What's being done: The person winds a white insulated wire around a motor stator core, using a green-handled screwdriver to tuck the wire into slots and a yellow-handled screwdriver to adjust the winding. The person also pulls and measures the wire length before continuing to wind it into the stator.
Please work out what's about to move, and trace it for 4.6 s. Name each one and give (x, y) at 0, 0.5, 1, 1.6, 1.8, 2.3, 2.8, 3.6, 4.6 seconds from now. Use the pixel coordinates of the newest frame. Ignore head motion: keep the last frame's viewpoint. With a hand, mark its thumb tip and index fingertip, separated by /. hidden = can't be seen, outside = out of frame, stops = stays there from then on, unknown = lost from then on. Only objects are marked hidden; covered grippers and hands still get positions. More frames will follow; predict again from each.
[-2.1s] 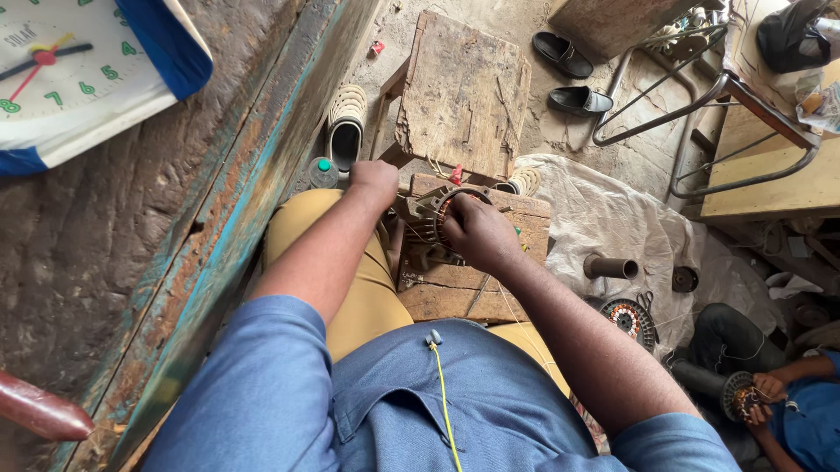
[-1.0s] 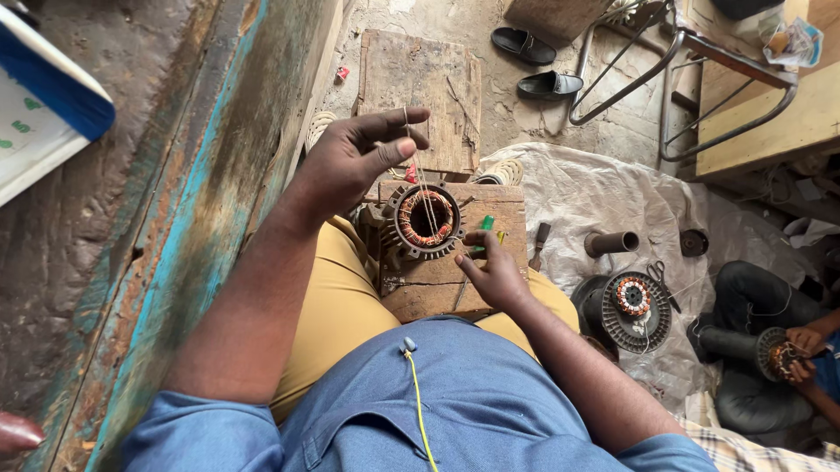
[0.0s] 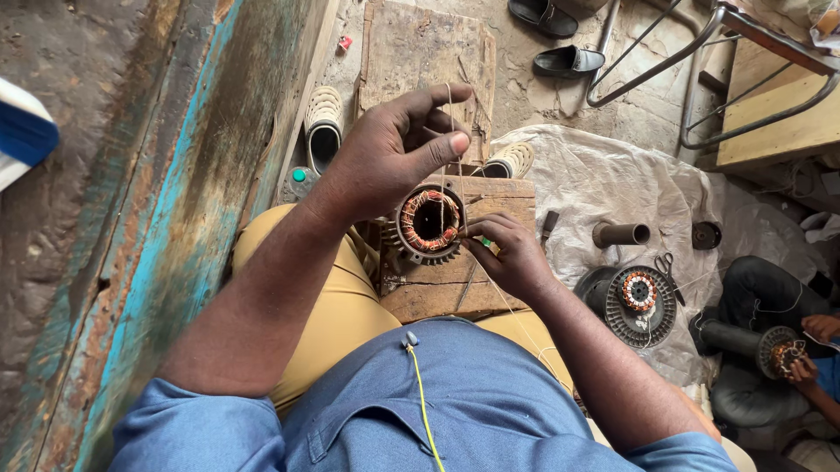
white insulated wire: (459, 197) (449, 215) (471, 254) (481, 273) (465, 246) (461, 250) (458, 251) (479, 267) (529, 318)
left hand: (464, 143)/(466, 91) (412, 134)/(398, 83) (418, 221)/(417, 218) (433, 230)/(431, 231) (430, 230)/(428, 229) (429, 225)/(429, 222) (428, 224)/(427, 222) (428, 227)/(427, 222) (435, 231)/(428, 221)
right hand: (465, 244)/(467, 235) (460, 239)/(464, 234) (454, 216)/(456, 210) (490, 227)/(493, 214) (470, 262)/(472, 248) (469, 262)/(469, 260) (474, 266)/(468, 263) (509, 296)/(504, 290) (642, 433)/(637, 416)

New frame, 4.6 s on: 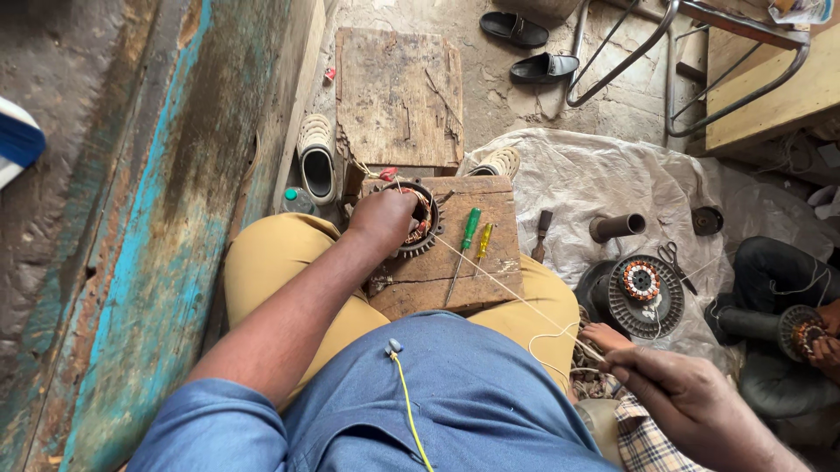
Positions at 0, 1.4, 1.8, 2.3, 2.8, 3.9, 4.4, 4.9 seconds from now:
white insulated wire: (505, 287) (494, 275) (507, 263) (502, 271) (495, 267) (495, 269) (494, 274) (507, 269)
left hand: (414, 223)/(406, 214) (424, 174)/(414, 154) (409, 191)/(412, 129) (417, 177)/(397, 126) (416, 181)/(407, 166) (406, 181)/(404, 178) (427, 183)/(423, 183) (443, 175)/(440, 175)
right hand: (619, 377)/(615, 363) (570, 354)/(553, 353) (570, 341)/(556, 340) (565, 341)/(552, 341) (557, 334)/(545, 334) (557, 328)/(543, 328) (555, 327)/(543, 328) (563, 337)/(551, 336)

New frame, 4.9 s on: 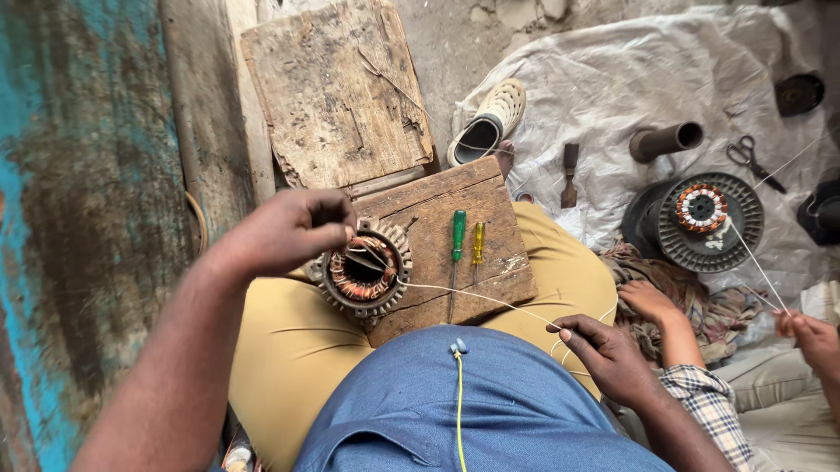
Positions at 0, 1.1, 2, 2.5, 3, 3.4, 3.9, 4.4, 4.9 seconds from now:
motor stator with copper windings: (364, 269) (376, 271) (377, 265) (378, 271) (379, 266) (381, 261) (381, 260) (377, 264) (375, 267)
white insulated wire: (472, 295) (480, 354) (432, 306) (412, 306) (411, 287) (418, 289) (418, 285) (414, 291) (412, 292)
left hand: (352, 237)/(351, 234) (379, 301)/(385, 295) (384, 300)/(386, 292) (388, 301)/(385, 283) (372, 292)/(379, 286) (377, 285)/(379, 280) (389, 278)/(387, 271) (388, 286)/(383, 279) (386, 293)/(380, 284)
right hand: (564, 335)/(555, 331) (577, 397)/(583, 364) (434, 314)/(430, 281) (428, 312)/(426, 293) (425, 312)/(426, 275) (425, 297)/(423, 275) (429, 294)/(428, 281) (430, 301)/(422, 293) (430, 299)/(420, 288)

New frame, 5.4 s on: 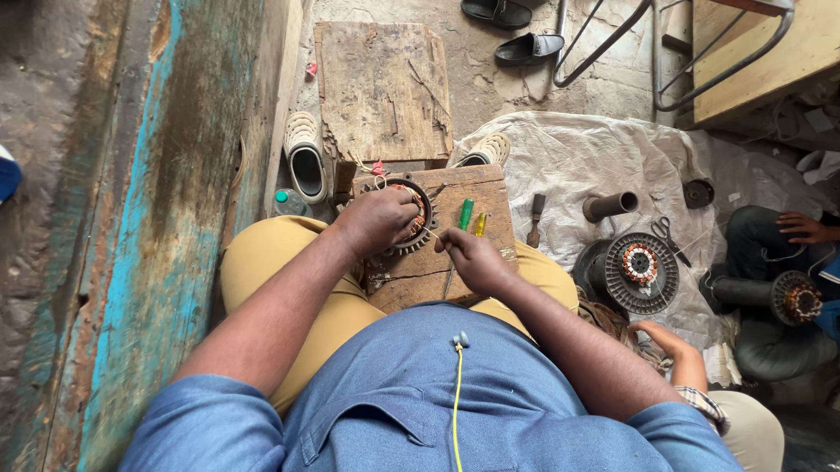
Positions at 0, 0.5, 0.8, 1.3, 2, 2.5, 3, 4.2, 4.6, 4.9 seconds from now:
white insulated wire: (433, 235) (438, 234) (444, 241) (474, 262) (497, 276) (506, 280) (509, 277) (447, 244) (429, 243) (434, 242)
left hand: (409, 225)/(404, 220) (410, 222)/(407, 218) (411, 222)/(410, 218) (407, 221)/(411, 216) (397, 221)/(404, 219) (400, 218)/(405, 218) (400, 215)/(404, 216) (427, 261)/(404, 223) (435, 258)/(400, 222) (421, 254)/(401, 220)
right hand: (448, 247)/(442, 250) (452, 247)/(445, 251) (468, 263)/(460, 267) (526, 306)/(523, 314) (575, 339)/(566, 339) (596, 351)/(588, 349) (622, 362)/(611, 362) (447, 254)/(450, 222) (438, 255)/(434, 249) (443, 257)/(438, 246)

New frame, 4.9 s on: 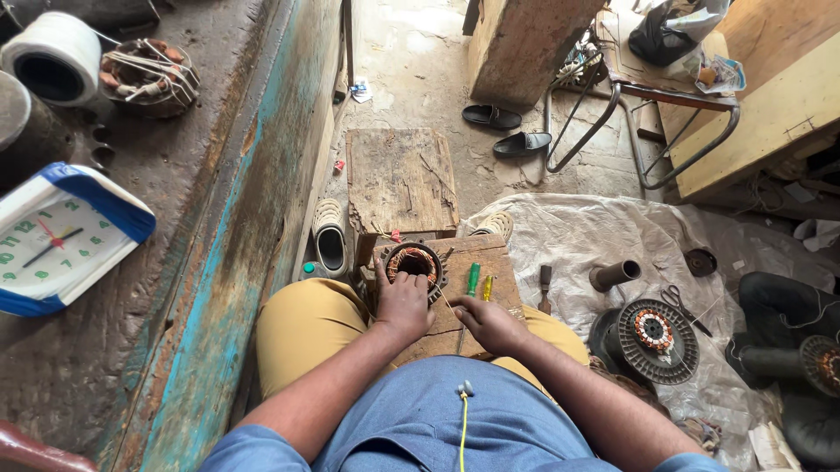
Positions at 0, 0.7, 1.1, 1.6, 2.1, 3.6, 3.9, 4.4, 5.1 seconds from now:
white insulated wire: (446, 300) (445, 297) (439, 300) (428, 300) (427, 300) (422, 303) (421, 302) (424, 316) (432, 359)
left hand: (435, 313)/(416, 283) (424, 308)/(415, 291) (410, 310)/(414, 297) (416, 316)/(422, 290) (417, 304)/(423, 292) (424, 300)/(422, 289) (422, 300)/(421, 291) (426, 306)/(423, 282) (413, 359)/(409, 353)
right hand: (455, 312)/(450, 305) (453, 296)/(442, 303) (447, 300)/(436, 312) (438, 298)/(435, 312) (437, 289)/(437, 306) (426, 300)/(425, 316) (425, 303)/(419, 315) (428, 323)/(420, 325) (454, 375)/(453, 372)

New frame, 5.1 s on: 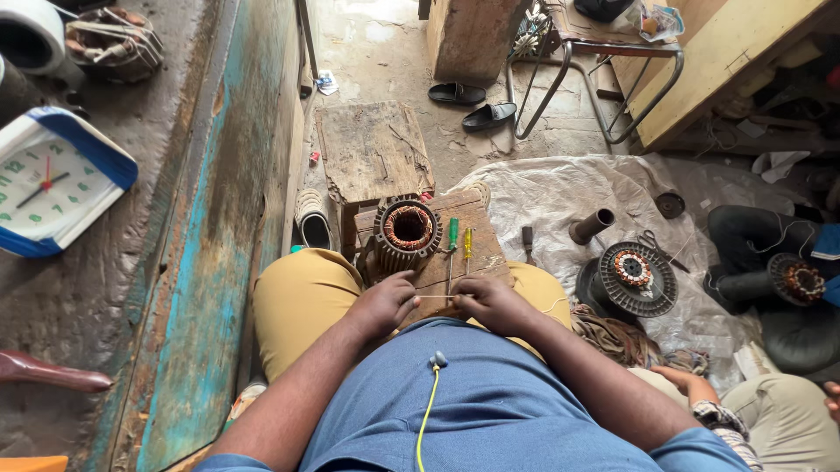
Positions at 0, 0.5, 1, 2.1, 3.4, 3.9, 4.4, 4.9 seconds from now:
white insulated wire: (434, 296) (442, 318) (446, 321) (427, 296) (454, 293) (472, 295) (466, 288) (482, 285)
green-handled screwdriver: (451, 248) (451, 248) (451, 248) (451, 248) (473, 240) (457, 238) (446, 245) (465, 226)
left hand: (418, 301)/(414, 299) (414, 311)/(407, 303) (424, 316)/(420, 309) (417, 268)/(434, 275) (435, 269)/(435, 293) (435, 265)/(437, 291) (437, 259)/(440, 276) (440, 261)/(441, 279)
right hand: (456, 302)/(455, 303) (485, 330)/(483, 326) (456, 296)/(448, 275) (440, 318)/(437, 314) (484, 270)/(478, 272) (494, 260)/(490, 257) (490, 261)/(489, 256) (513, 255)/(508, 249)

